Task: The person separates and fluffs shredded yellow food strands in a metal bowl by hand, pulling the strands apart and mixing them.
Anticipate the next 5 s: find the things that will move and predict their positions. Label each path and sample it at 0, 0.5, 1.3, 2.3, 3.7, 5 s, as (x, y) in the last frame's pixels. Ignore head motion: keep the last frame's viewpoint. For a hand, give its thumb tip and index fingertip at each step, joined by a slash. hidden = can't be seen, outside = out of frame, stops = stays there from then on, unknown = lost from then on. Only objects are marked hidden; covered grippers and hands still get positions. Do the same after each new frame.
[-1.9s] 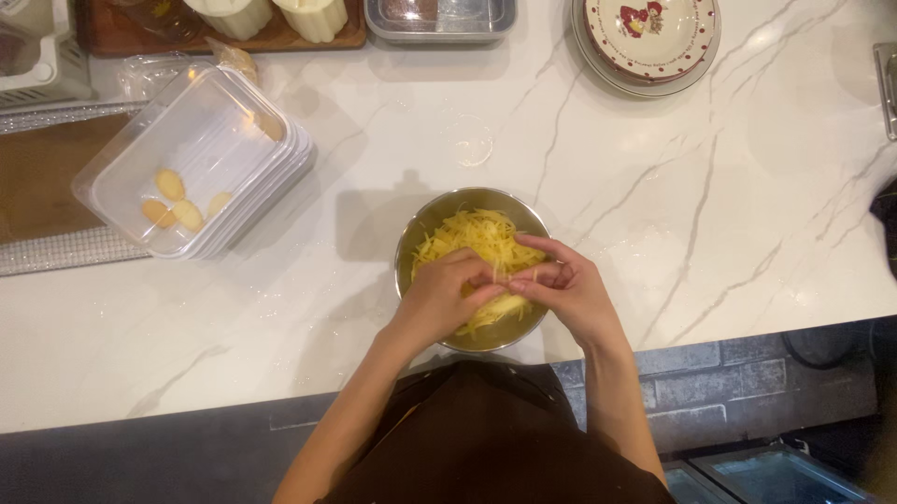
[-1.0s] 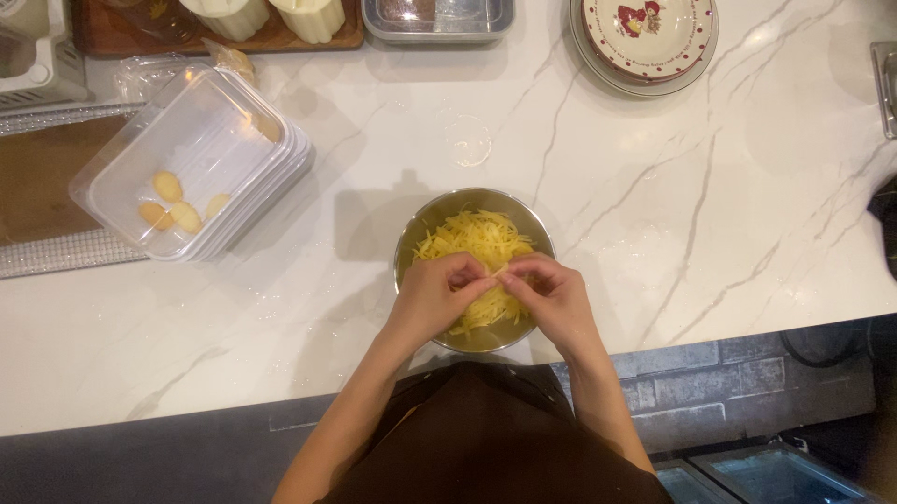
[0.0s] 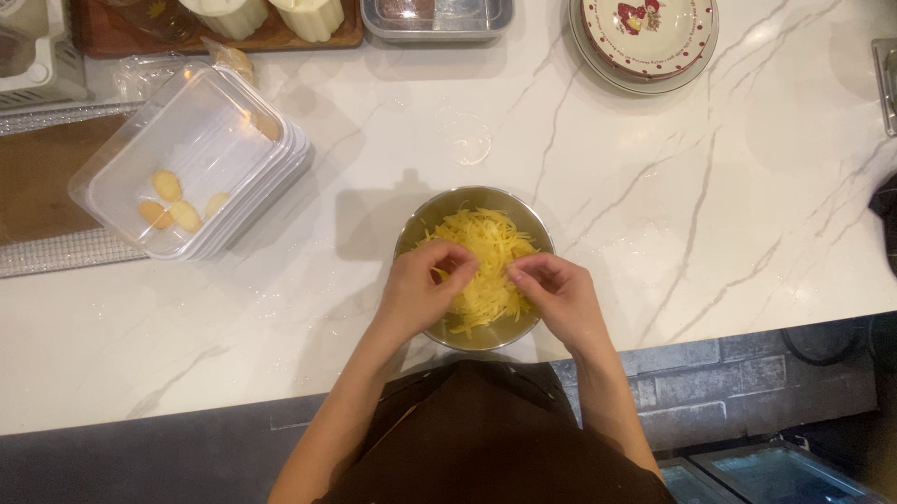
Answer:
left hand: (473, 268)/(471, 266) (459, 250)/(455, 248) (499, 293)/(485, 293) (461, 301)/(480, 246) (466, 258)/(464, 249) (504, 280)/(499, 275)
right hand: (514, 276)/(509, 270) (517, 269)/(514, 266) (507, 282)/(513, 242) (501, 293)/(498, 254) (496, 277)/(503, 242) (514, 274)/(523, 234)

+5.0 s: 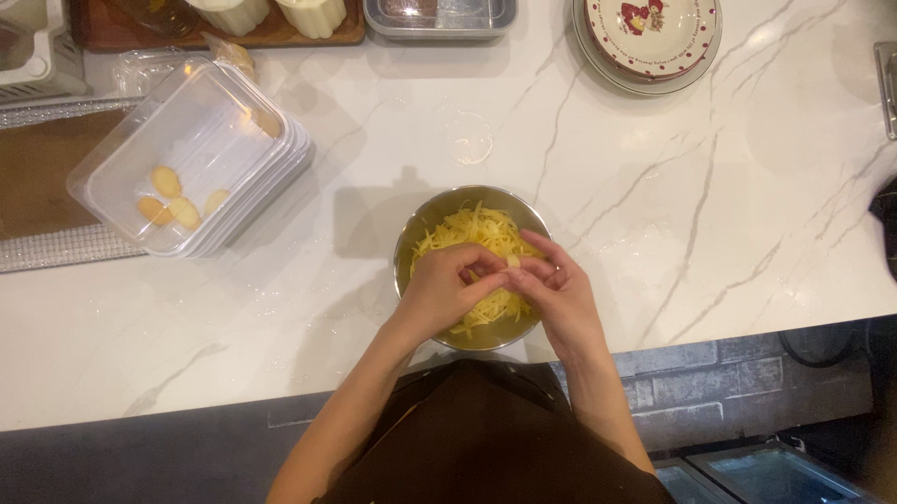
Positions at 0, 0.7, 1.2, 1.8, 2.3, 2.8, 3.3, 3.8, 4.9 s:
left hand: (504, 280)/(499, 274) (492, 272)/(489, 265) (494, 272)/(493, 265) (494, 279)/(491, 274) (492, 282)/(485, 276) (498, 277)/(488, 272) (459, 255)/(454, 253) (507, 287)/(505, 249) (508, 289)/(504, 270)
right hand: (514, 273)/(523, 234) (505, 274)/(518, 236) (513, 271)/(536, 236) (507, 275)/(532, 229) (507, 274)/(530, 231) (511, 275)/(532, 225) (533, 272)/(550, 235) (521, 275)/(534, 226) (514, 278)/(536, 213)

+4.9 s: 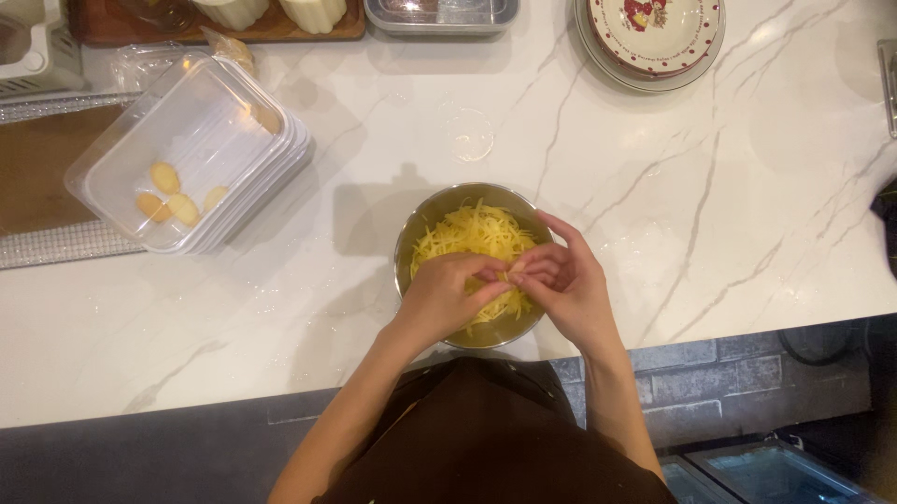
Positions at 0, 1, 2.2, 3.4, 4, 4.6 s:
left hand: (509, 288)/(504, 269) (502, 282)/(499, 279) (477, 266)/(464, 247) (481, 268)/(479, 270) (505, 281)/(501, 275) (486, 261)/(483, 244)
right hand: (515, 277)/(537, 212) (516, 275)/(540, 217) (528, 272)/(542, 225) (529, 275)/(545, 227) (528, 277)/(536, 230) (500, 289)/(500, 244)

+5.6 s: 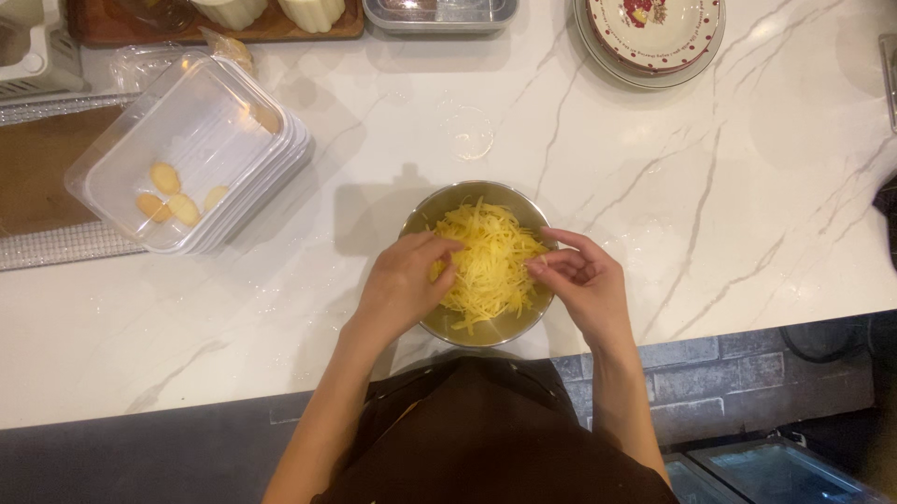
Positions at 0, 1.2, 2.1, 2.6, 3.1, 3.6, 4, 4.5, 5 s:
left hand: (454, 265)/(459, 247) (456, 262)/(448, 256) (442, 253)/(458, 232) (465, 288)/(475, 280) (478, 255)/(477, 227) (483, 252)/(483, 233) (492, 255)/(484, 252) (484, 270)/(475, 269) (462, 276)/(462, 277)
right hand: (535, 268)/(543, 230) (534, 278)/(541, 219) (476, 314)/(461, 290) (530, 257)/(510, 229) (515, 268)/(512, 225) (513, 264)/(508, 255) (513, 264)/(508, 261) (509, 269)/(505, 253) (484, 258)/(493, 247)

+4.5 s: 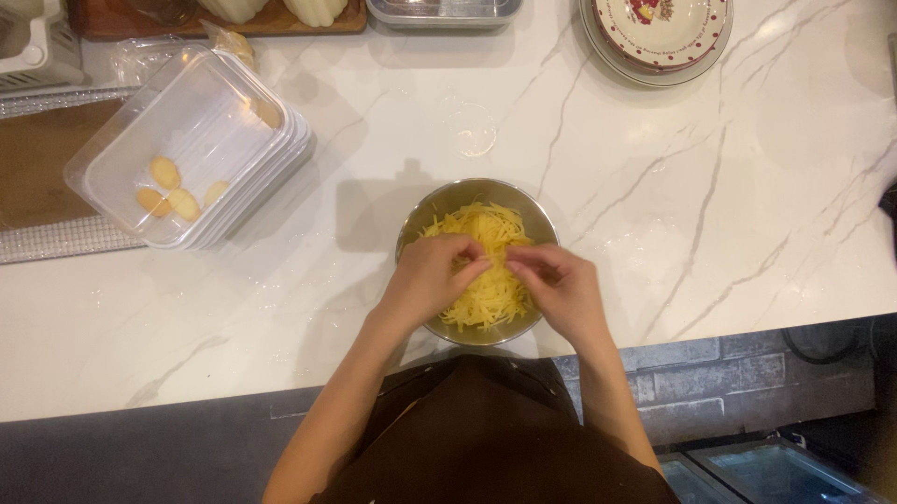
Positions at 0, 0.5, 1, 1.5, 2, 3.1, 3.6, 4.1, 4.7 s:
left hand: (487, 267)/(478, 266) (464, 273)/(465, 274) (492, 256)/(491, 249) (502, 258)/(494, 255) (485, 304)/(475, 227) (494, 262)/(472, 276) (485, 249)/(480, 254) (503, 253)/(491, 238) (488, 251)/(484, 256)
right hand: (512, 267)/(508, 251) (487, 255)/(496, 244) (500, 261)/(514, 247) (506, 261)/(517, 233) (522, 258)/(524, 238) (512, 253)/(508, 262) (508, 250)/(502, 246) (512, 256)/(504, 258) (519, 250)/(516, 249)

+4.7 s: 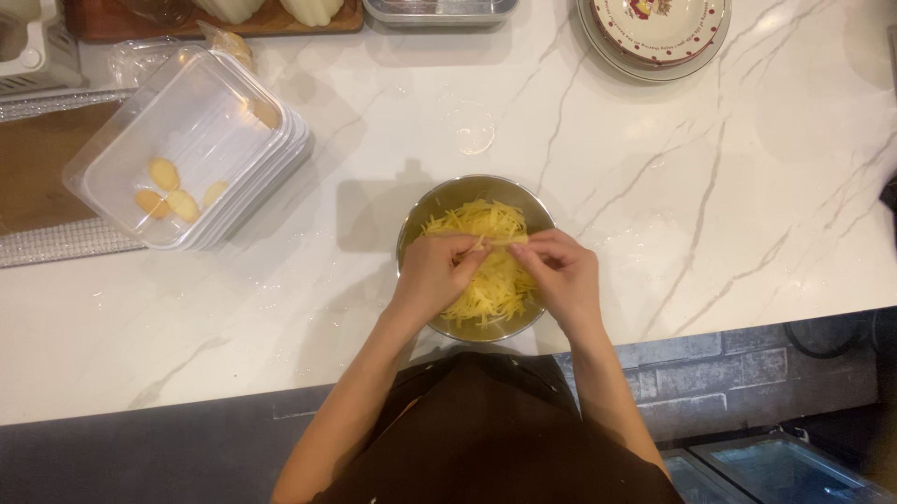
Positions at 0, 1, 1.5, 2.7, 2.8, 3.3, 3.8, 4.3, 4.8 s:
left hand: (486, 249)/(482, 254) (483, 252)/(491, 237) (506, 260)/(482, 265) (503, 264)/(497, 260) (496, 265)/(490, 268) (497, 261)/(482, 262) (506, 264)/(485, 265) (481, 248)/(475, 249) (454, 228)/(441, 223)
right hand: (517, 248)/(513, 247) (532, 249)/(535, 225) (511, 257)/(517, 223) (515, 259)/(521, 218) (516, 262)/(522, 222) (532, 263)/(537, 211) (520, 262)/(539, 199) (531, 258)/(541, 213) (553, 248)/(560, 212)

